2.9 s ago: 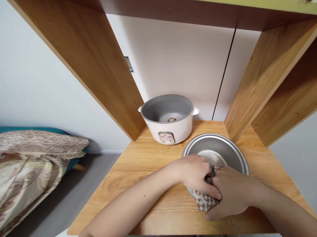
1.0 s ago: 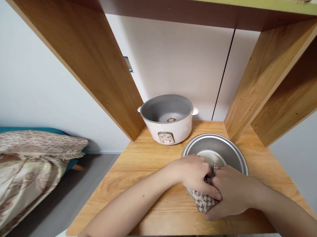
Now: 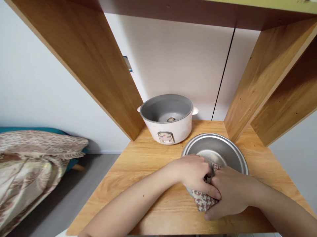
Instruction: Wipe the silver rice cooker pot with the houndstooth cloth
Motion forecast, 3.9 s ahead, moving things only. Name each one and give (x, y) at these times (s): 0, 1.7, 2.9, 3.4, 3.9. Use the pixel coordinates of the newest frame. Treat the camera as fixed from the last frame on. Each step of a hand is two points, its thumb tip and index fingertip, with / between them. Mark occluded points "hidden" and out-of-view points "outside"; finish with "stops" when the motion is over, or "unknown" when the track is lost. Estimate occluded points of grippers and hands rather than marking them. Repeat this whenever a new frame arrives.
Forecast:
left hand: (220, 202)/(203, 185) (220, 206)/(201, 186) (220, 214)/(199, 192) (220, 217)/(200, 193) (222, 216)/(201, 192)
right hand: (206, 221)/(219, 206) (211, 225)/(219, 208) (210, 210)/(212, 202) (210, 210)/(213, 201) (211, 213)/(214, 202)

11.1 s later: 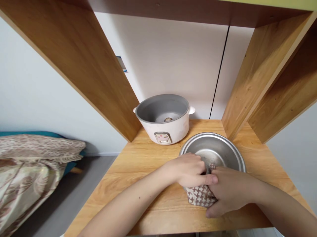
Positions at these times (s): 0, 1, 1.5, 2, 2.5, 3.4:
left hand: (218, 183)/(195, 182) (217, 169)/(198, 176) (218, 171)/(197, 177) (218, 172)/(198, 177) (219, 172)/(198, 176) (215, 179)/(197, 175)

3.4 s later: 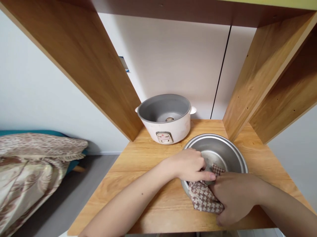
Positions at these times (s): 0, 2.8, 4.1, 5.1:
left hand: (216, 178)/(198, 175) (219, 210)/(197, 190) stops
right hand: (221, 223)/(228, 212) (216, 225)/(223, 209) (216, 227)/(221, 209) (215, 225)/(224, 210)

